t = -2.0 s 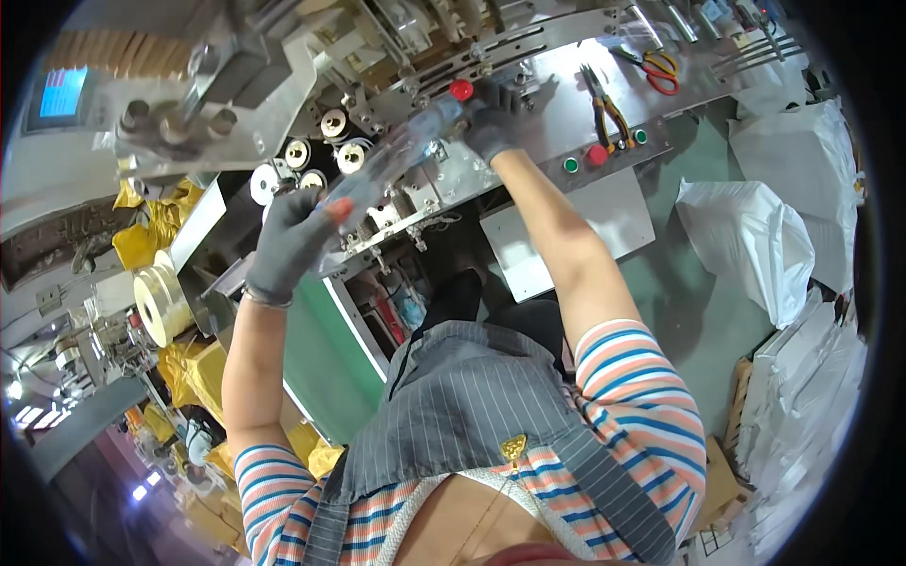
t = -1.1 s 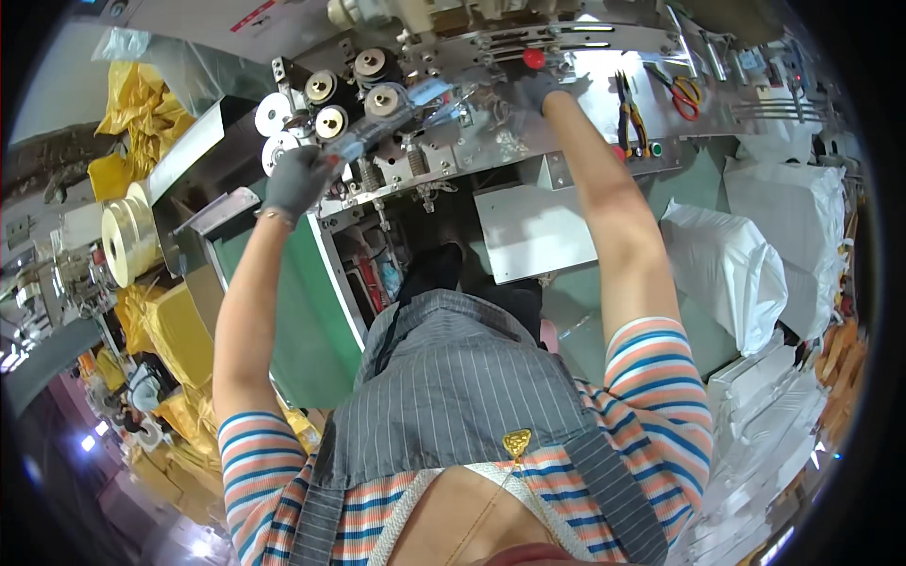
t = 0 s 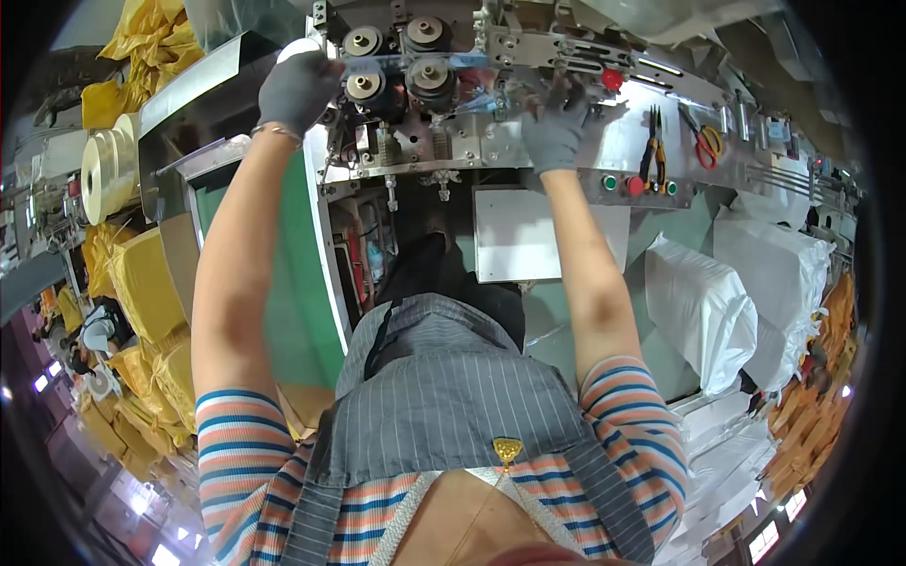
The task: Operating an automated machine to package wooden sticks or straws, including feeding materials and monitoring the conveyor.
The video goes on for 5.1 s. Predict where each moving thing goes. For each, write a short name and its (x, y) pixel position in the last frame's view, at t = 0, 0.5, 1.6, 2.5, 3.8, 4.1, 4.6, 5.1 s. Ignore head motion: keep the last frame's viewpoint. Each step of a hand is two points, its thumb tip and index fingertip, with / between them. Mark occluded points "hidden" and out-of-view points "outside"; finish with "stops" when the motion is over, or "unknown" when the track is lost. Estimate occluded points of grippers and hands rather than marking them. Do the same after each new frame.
long clear plastic film strip with blue print: (399, 61) (391, 75) (343, 49) (369, 61) (340, 67) stops
left hand: (342, 64)/(323, 72) (351, 79)/(338, 91) (341, 82)/(333, 56) (306, 72)/(299, 73) (295, 84)/(285, 85) (295, 85)/(286, 87) (301, 81)/(289, 84) (291, 89)/(282, 90)
right hand: (527, 106)/(549, 72) (476, 91)/(477, 65) (349, 61)/(351, 59) (530, 77)/(529, 79) (657, 80)/(655, 78) (673, 103)/(675, 100) (657, 201)/(665, 186) (652, 202)/(666, 182)

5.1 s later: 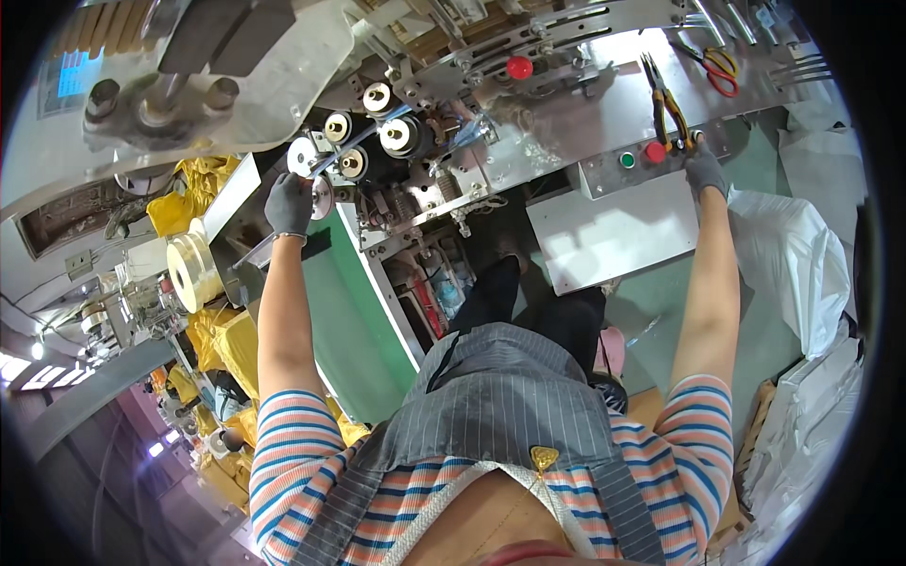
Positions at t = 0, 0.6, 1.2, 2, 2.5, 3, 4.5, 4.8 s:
long clear plastic film strip with blue print: (340, 153) (324, 162) hidden hidden (352, 141) (345, 145) (325, 159) (332, 154)
left hand: (308, 181)/(301, 184) (298, 191)/(286, 183) (397, 108)/(398, 83) (369, 106)/(363, 85) (340, 181)/(325, 176) (317, 183)/(313, 186) (295, 179)/(302, 184) (331, 167)/(314, 171)

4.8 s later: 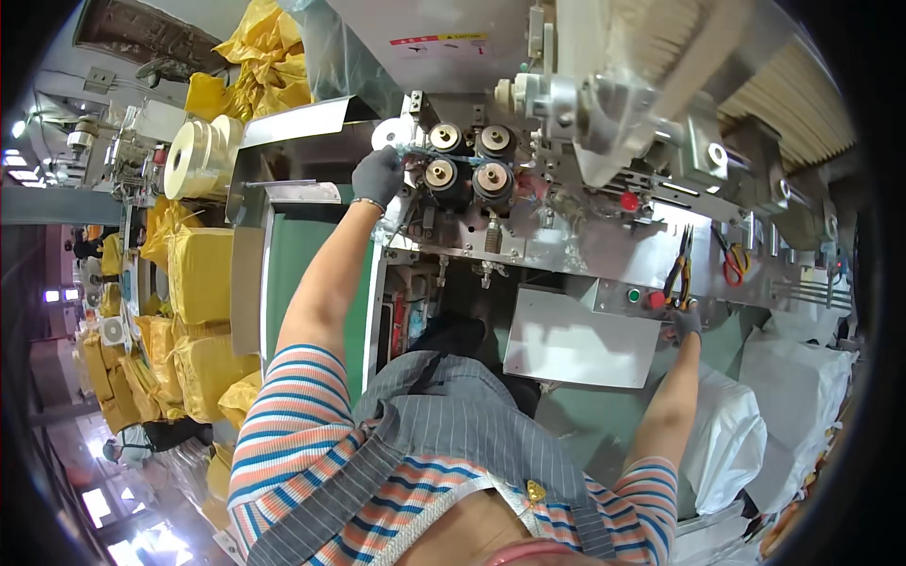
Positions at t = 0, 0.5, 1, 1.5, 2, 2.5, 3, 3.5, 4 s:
long clear plastic film strip with blue print: (416, 151) (423, 154) (424, 157) (378, 191) (366, 174) (361, 173) (344, 180) (344, 189) (363, 202)
left hand: (409, 162)/(391, 154) (424, 153)/(419, 145) (406, 172)/(398, 175) (391, 160)/(382, 157) (380, 158)/(371, 162) (368, 165)/(362, 163) (329, 199)/(322, 206) (345, 206)/(349, 214) (363, 223)/(366, 231)
right hand: (670, 309)/(682, 303) (675, 310)/(682, 305) (671, 311)/(684, 305) (678, 312)/(688, 308) (683, 322)/(691, 320) (703, 291)/(710, 290) (622, 190)/(629, 183) (653, 208)/(663, 194) (678, 207)/(682, 209)

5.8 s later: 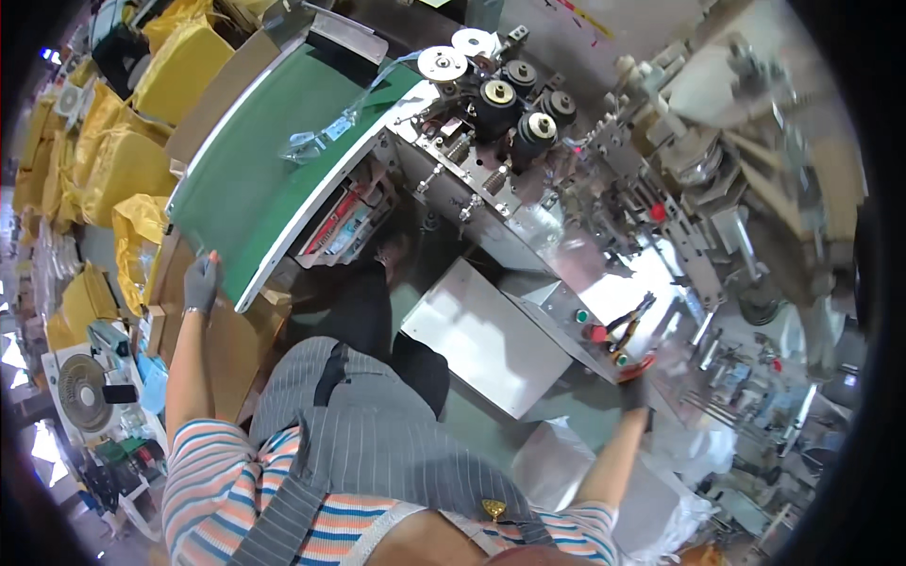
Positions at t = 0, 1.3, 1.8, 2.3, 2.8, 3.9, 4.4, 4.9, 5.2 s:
scissors with red and yellow handles: (641, 362) (463, 65) (478, 72) (480, 277) (558, 320) (478, 271) (444, 95) (443, 81) (450, 80)
short clear plastic wrapper piece with blue print: hidden (340, 111) (340, 109) (338, 108) (315, 97) (313, 117) (345, 104) (343, 108) (344, 111)
left hand: (215, 255)/(216, 265) (343, 105)/(340, 106) (344, 103)/(340, 103) (341, 101)/(339, 102) (318, 104)/(317, 111) (317, 125)/(314, 131) (355, 111)/(346, 128) stops
right hand: (646, 358)/(634, 366) (505, 42)/(444, 54) (515, 43)/(459, 57) (474, 288)/(493, 289) (551, 329)/(566, 329) (496, 257)/(453, 267) (490, 92)/(422, 96) (488, 80)/(425, 87) (493, 76)/(433, 85)

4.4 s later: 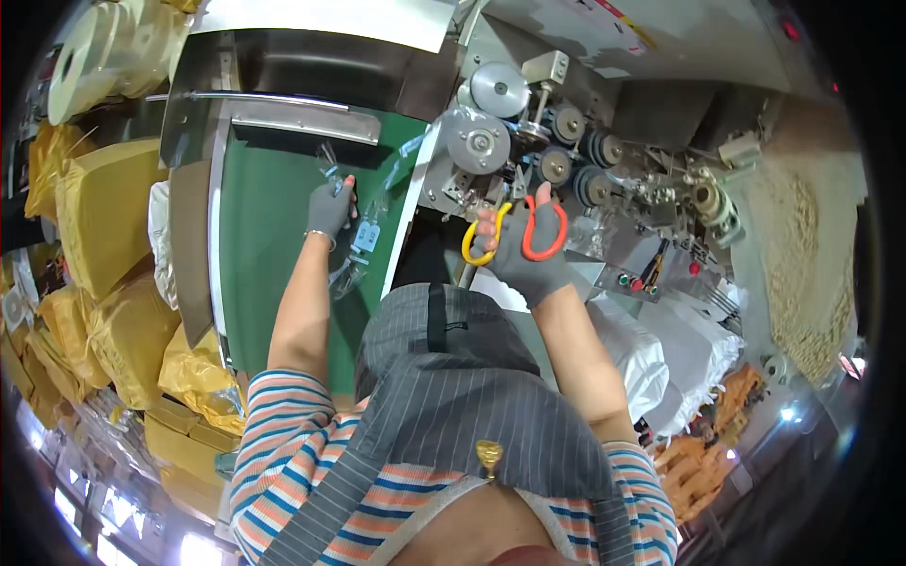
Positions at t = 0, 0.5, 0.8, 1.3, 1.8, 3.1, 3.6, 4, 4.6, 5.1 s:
scissors with red and yellow handles: (515, 218) (500, 189) (502, 178) (509, 176) (504, 230) (648, 143) (593, 108) (581, 111) (583, 313) (661, 254)
short clear plastic wrapper piece with blue print: (333, 173) (337, 182) (340, 186) (338, 185) (335, 184) (328, 179) (340, 189) (346, 189) (333, 170) (294, 262)
left hand: (352, 178)/(352, 200) (357, 186)/(357, 210) (357, 188)/(358, 212) (356, 188)/(358, 211) (355, 187)/(356, 210) (346, 165)/(352, 173) (343, 181)/(340, 183) (344, 180)/(345, 182) (335, 166)/(329, 160) (301, 278)/(290, 265)
right hand: (554, 185)/(485, 215) (550, 172)/(479, 197) (553, 163)/(482, 184) (557, 161)/(487, 180) (544, 206)/(478, 245) (636, 172)/(669, 158) (615, 120)/(627, 99) (603, 118)/(613, 108) (582, 309)/(590, 325) (668, 249)/(663, 248)

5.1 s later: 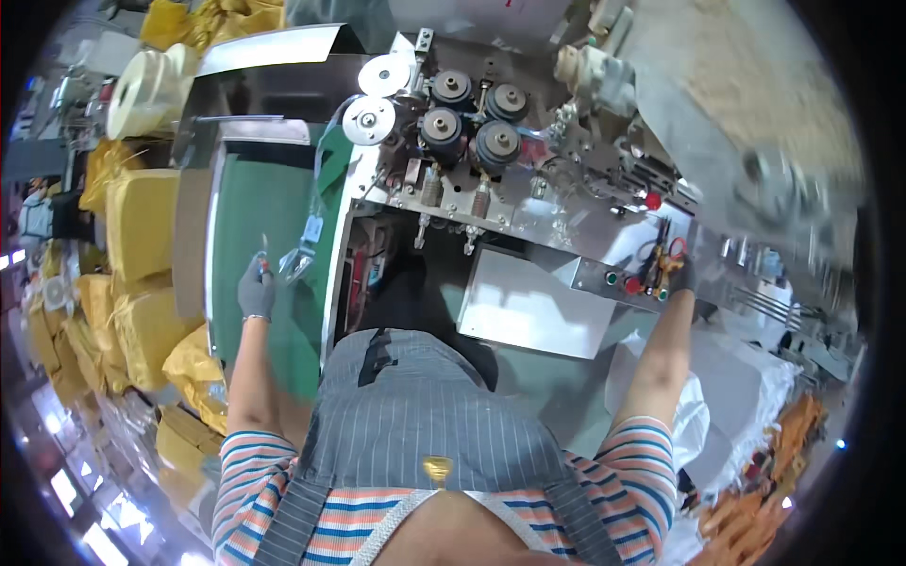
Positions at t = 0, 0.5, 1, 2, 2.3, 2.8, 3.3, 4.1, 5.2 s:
long clear plastic film strip with blue print: (320, 158) (320, 158) (317, 168) (304, 177) (303, 178) (319, 237) (319, 237) (319, 237) (281, 162)
short clear plastic wrapper piece with blue print: (263, 255) (317, 119) (329, 87) (315, 91) (315, 77) hidden hidden hidden hidden
left hand: (266, 267)/(262, 258) (319, 132)/(315, 121) (337, 103)/(336, 114) (324, 102)/(323, 112) (316, 93)/(315, 88) (507, 111)/(508, 104) (526, 124)/(532, 105) (519, 120)/(523, 106) (262, 133)/(258, 128)
right hand: (682, 251)/(677, 252) (591, 321)/(605, 308) (642, 303)/(656, 292) (645, 304)/(654, 290) (644, 303)/(654, 288) (641, 301)/(656, 286) (642, 300)/(656, 286) (641, 300)/(655, 287) (630, 291)/(639, 280)

